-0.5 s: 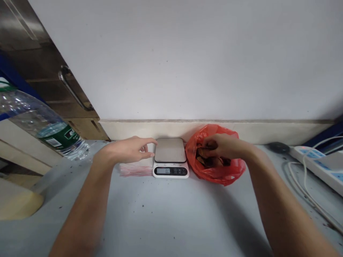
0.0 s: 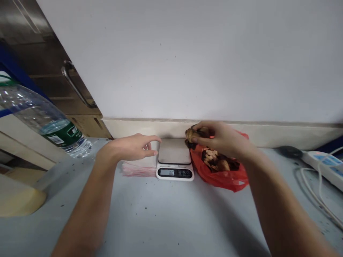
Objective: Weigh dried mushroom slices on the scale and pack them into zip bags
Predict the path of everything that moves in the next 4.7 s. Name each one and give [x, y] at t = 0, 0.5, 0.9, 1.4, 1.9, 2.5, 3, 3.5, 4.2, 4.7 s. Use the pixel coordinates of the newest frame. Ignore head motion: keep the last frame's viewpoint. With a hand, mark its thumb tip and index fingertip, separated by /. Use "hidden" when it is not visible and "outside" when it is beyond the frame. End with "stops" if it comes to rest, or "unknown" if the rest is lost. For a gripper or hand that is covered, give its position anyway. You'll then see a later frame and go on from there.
bunch of dried mushroom slices: [193, 136] [174, 151] [175, 154] stops
dried mushroom slice: hidden hidden hidden [186, 138] [187, 145] [187, 146] [178, 143] [178, 147] hidden hidden
small clear zip bag: hidden hidden hidden hidden hidden hidden hidden hidden [145, 142] [160, 143]
left hand: [156, 152]/[159, 143] [154, 153]/[158, 146] [150, 156]/[157, 146] [148, 157]/[153, 146] [147, 157]/[152, 146] [141, 160]/[149, 148] [139, 162]/[147, 157] [136, 163]/[143, 160] [149, 139]/[150, 130] [167, 160]/[170, 122]
right hand: [190, 137]/[190, 139] [176, 148]/[178, 149] [182, 140]/[175, 140] [186, 143]/[179, 137] [187, 149]/[178, 148] [190, 149]/[181, 146] [180, 146]/[174, 145] [187, 137]/[186, 142] [156, 146]/[155, 152] [160, 137]/[178, 143]

